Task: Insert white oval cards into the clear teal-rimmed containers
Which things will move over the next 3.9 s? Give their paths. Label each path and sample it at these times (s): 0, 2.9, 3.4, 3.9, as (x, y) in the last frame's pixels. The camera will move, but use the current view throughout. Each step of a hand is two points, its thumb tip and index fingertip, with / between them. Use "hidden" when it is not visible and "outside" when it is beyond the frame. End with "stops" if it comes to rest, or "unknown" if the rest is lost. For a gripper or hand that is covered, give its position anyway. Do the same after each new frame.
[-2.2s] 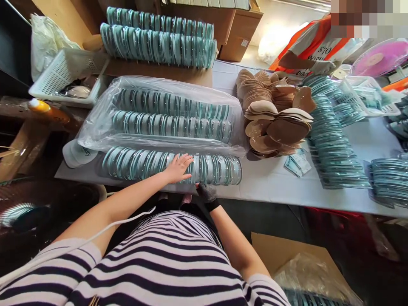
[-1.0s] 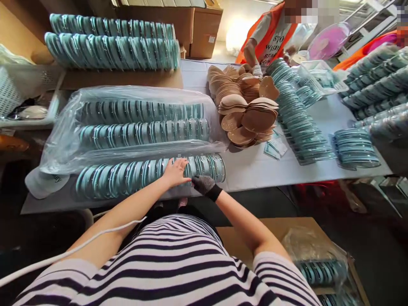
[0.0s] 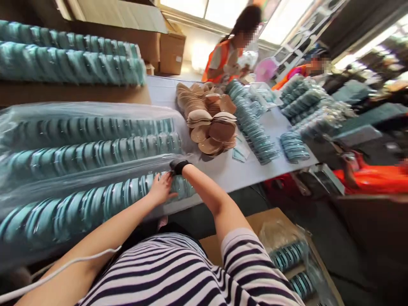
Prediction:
left hand: (177, 192)/(175, 176) outside outside outside

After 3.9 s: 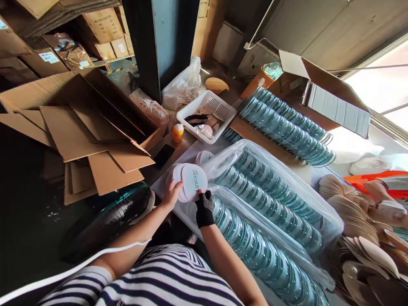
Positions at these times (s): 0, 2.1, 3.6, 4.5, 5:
stack of white oval cards: (193, 181) outside outside (336, 300) (331, 298)
left hand: (182, 181)/(180, 178) outside outside (331, 296)/(325, 287) unknown
right hand: (200, 190)/(200, 189) outside outside outside outside

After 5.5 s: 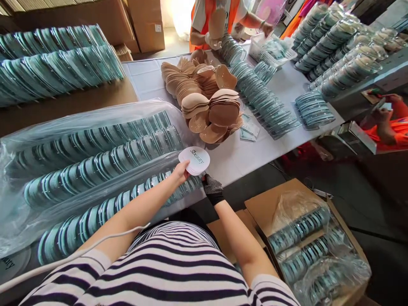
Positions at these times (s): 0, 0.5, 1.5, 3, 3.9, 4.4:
stack of white oval cards: (196, 159) (195, 160) (178, 160) (181, 161) (164, 161) (166, 163)
white oval card: hidden hidden hidden hidden (183, 198) (178, 185)
right hand: (203, 178)/(202, 179) (208, 172)/(207, 172) (193, 191)/(194, 188) unknown

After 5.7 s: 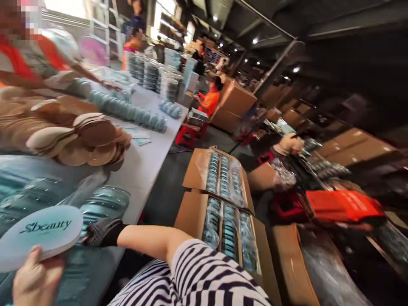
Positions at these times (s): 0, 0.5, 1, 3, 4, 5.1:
stack of white oval cards: hidden (57, 241) (37, 256) (2, 287) outside outside
white oval card: hidden hidden hidden (50, 235) (73, 269) hidden

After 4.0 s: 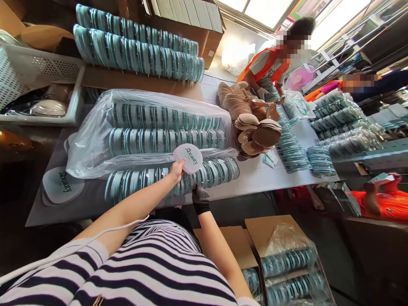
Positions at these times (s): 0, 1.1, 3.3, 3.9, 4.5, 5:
stack of white oval cards: (188, 158) (182, 161) (169, 160) (164, 160) (164, 162) (164, 165)
white oval card: hidden hidden (192, 193) (170, 185) hidden hidden
left hand: (186, 159)/(186, 158) (183, 161)/(183, 161) (164, 163)/(169, 159) (161, 161)/(161, 158) (160, 162)/(161, 161) (161, 165)/(162, 164)
right hand: (195, 188)/(193, 189) (202, 175)/(201, 173) (194, 205)/(193, 200) (170, 194)/(173, 193) unknown

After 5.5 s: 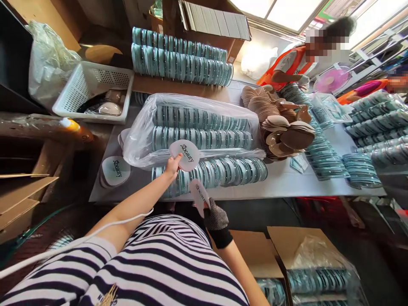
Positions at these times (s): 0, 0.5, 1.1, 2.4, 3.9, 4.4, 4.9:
stack of white oval cards: (185, 155) (183, 156) (182, 156) (167, 155) (166, 157) (168, 162) (156, 159)
white oval card: (200, 196) (190, 182) hidden hidden hidden hidden hidden
left hand: (183, 155)/(184, 155) (181, 155)/(181, 155) (179, 155)/(179, 155) (165, 155)/(163, 155) (162, 156)/(161, 158) (168, 162)/(167, 159) (153, 156)/(153, 157)
right hand: (206, 203)/(204, 197) (192, 190)/(193, 191) (189, 187)/(187, 191) (202, 180)/(204, 173) (174, 186)/(172, 187) (180, 171)/(186, 160) (179, 205)/(180, 197)

